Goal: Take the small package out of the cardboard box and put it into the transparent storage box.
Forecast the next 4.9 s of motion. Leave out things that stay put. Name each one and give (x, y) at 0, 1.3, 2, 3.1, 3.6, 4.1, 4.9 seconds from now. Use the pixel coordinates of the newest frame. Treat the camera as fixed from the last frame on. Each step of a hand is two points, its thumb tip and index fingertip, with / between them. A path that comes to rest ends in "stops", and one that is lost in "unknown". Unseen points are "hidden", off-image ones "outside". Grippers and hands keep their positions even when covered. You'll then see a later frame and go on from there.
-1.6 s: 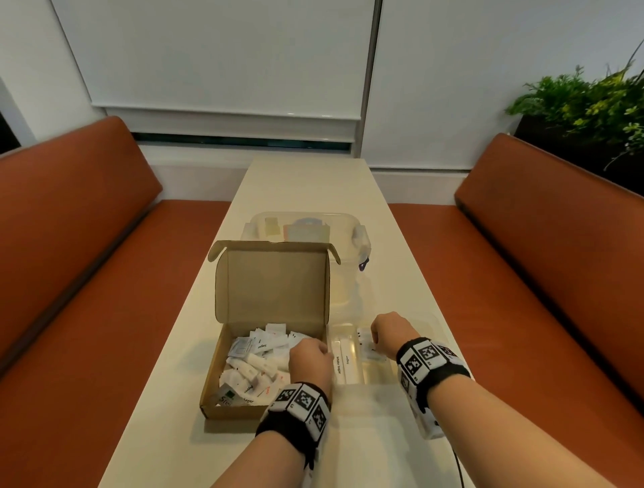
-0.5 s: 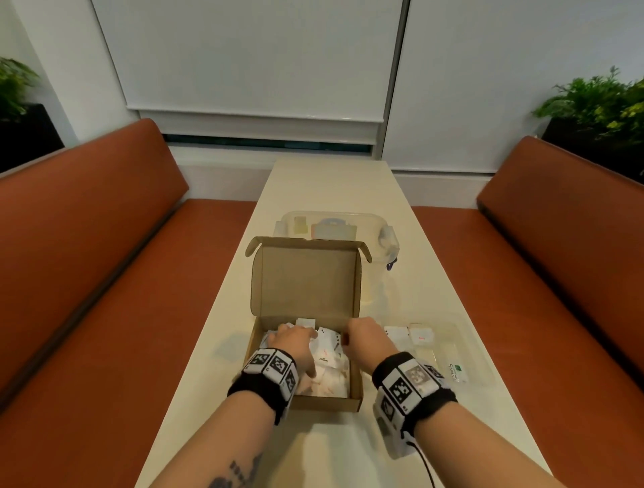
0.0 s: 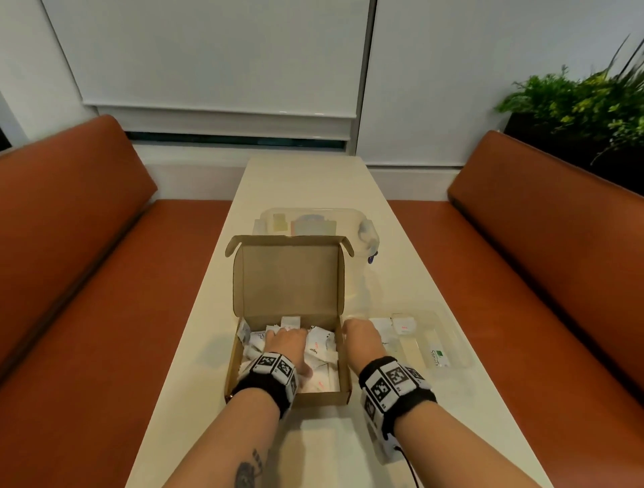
bunch of small white packets: hidden (303, 324) (299, 322) (287, 317) (273, 321) (267, 327) (293, 319)
left hand: (309, 367)/(302, 334) (300, 315)/(305, 317) (286, 321)/(292, 320) (271, 306)/(295, 308) (271, 320)/(275, 314) (263, 324)/(264, 315) (300, 314)/(301, 310)
right hand: (351, 329)/(343, 330) (310, 322)/(306, 319) (307, 315)/(310, 308) (298, 312)/(303, 305) (315, 367)/(300, 340) (308, 374)/(308, 349) (301, 333)/(307, 318)

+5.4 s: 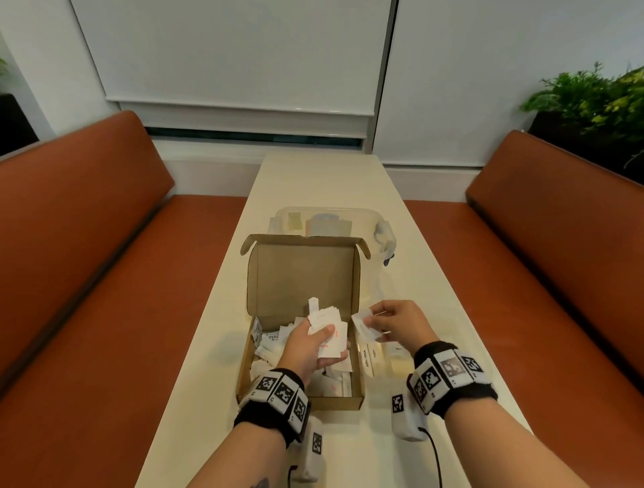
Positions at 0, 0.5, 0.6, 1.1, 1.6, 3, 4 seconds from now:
bunch of small white packets: (329, 331) (378, 352) (377, 351) (377, 351) (377, 352) (370, 331) (363, 336)
small white packet: (364, 325) (435, 324) (429, 328) hidden hidden hidden hidden
left hand: (332, 327)/(331, 316) (383, 349)/(383, 339) (381, 347)/(381, 338) (382, 347)/(382, 338) (382, 348)/(381, 339) (378, 330)/(379, 319) (369, 336)/(364, 324)
right hand: (364, 320)/(365, 316) (443, 326)/(440, 325) (434, 324)/(432, 325) (425, 324)/(420, 323) (429, 322)/(422, 324) (391, 326)/(395, 323) (428, 319)/(422, 321)

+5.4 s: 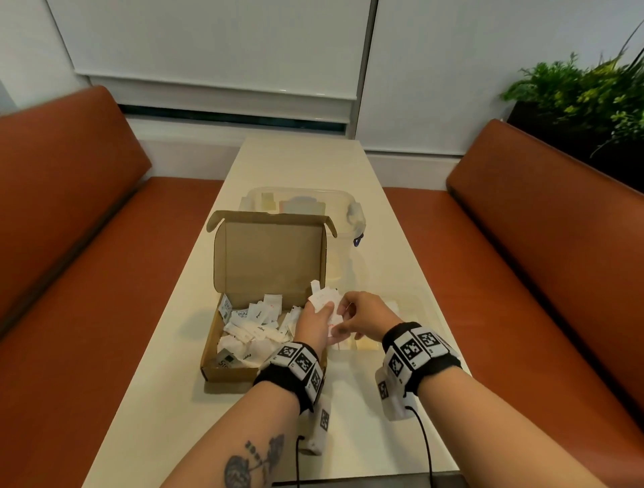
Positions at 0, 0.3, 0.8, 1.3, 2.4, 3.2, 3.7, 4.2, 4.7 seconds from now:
bunch of small white packets: (326, 305) (323, 303) (333, 312) (332, 313) (344, 311) stops
small white packet: hidden hidden hidden hidden (368, 302) (382, 306) (391, 297) (387, 296) (383, 305)
left hand: (331, 306)/(329, 295) (327, 303)/(327, 294) (335, 311)/(337, 303) (336, 312)/(335, 302) (350, 308)/(351, 301) (346, 314)/(344, 304) stops
right hand: (333, 332)/(339, 316) (335, 321)/(342, 314) (384, 289)/(381, 290) (393, 308)/(384, 310) (367, 297)/(374, 295) (391, 314)/(389, 309) (394, 298)/(397, 296) (393, 295)/(392, 295) (391, 309)/(390, 309)

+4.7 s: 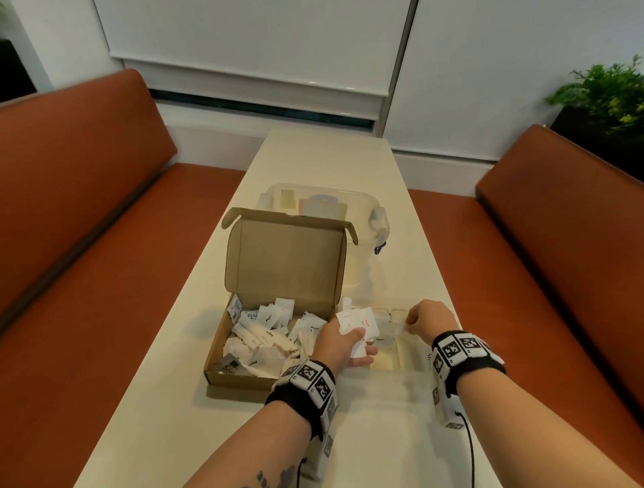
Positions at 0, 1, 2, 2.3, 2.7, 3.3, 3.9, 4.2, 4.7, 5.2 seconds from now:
small white packet: hidden (369, 320) (397, 318) hidden hidden hidden hidden hidden hidden hidden
small white packet: hidden hidden hidden hidden hidden hidden (363, 324) (375, 325) (401, 324) hidden
left hand: (362, 330)/(359, 316) (361, 326)/(362, 313) (361, 330)/(360, 317) (362, 329)/(361, 316) (368, 330)/(366, 316) (352, 309)/(361, 314) (354, 317)/(363, 318) stops
right hand: (410, 325)/(408, 325) (372, 318)/(376, 321) (414, 320)/(407, 323) (410, 320)/(407, 320) (366, 321)/(363, 319) (354, 344)/(365, 323) (366, 329)/(368, 329) (377, 314)/(376, 313) (412, 326)/(406, 323) (415, 324)/(405, 323)

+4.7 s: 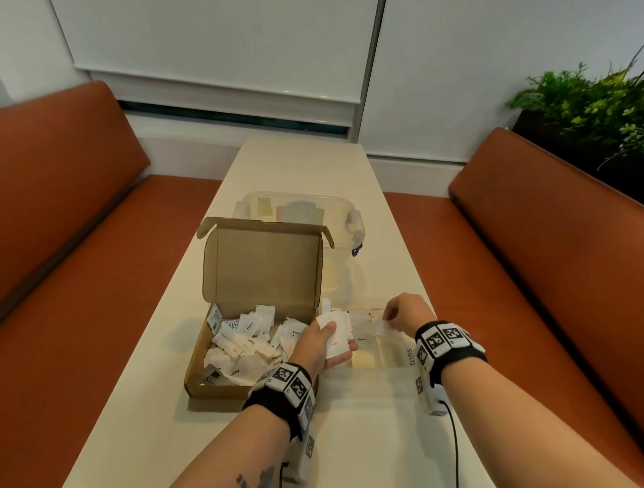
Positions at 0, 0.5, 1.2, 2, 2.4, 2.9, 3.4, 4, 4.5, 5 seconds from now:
small white packet: hidden hidden hidden hidden hidden hidden hidden hidden (342, 323) (394, 310)
left hand: (332, 322)/(337, 317) (333, 322)/(338, 318) (332, 322)/(338, 317) (332, 323)/(338, 318) (332, 322)/(337, 317) (333, 323)/(339, 318) (336, 324)/(341, 319) (341, 326)/(346, 318) (348, 340)/(348, 321) (347, 339)/(343, 323)
right hand: (391, 324)/(385, 321) (394, 322)/(384, 321) (336, 350)/(341, 328) (387, 313)/(388, 312) (389, 320)/(384, 321) (393, 319)/(386, 317) (346, 325)/(355, 323) (341, 332)/(343, 317) (343, 325)/(344, 318) (401, 307)/(388, 303)

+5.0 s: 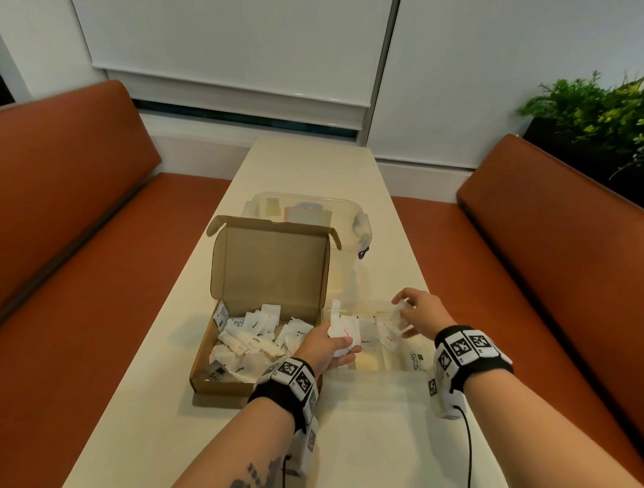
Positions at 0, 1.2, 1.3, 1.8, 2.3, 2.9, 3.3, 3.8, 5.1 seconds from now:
small white packet: (399, 314) (383, 326) (385, 328) (385, 328) hidden hidden hidden hidden hidden
small white packet: hidden hidden hidden hidden hidden (363, 336) (402, 321) (387, 330) (387, 329)
right hand: (406, 311)/(393, 307) (391, 327)/(379, 327) (393, 327)/(380, 324) (392, 330)/(388, 313) (350, 332)/(345, 321) (364, 337)/(361, 328) (410, 324)/(407, 317) (398, 333)/(393, 336) (388, 337)/(398, 331)

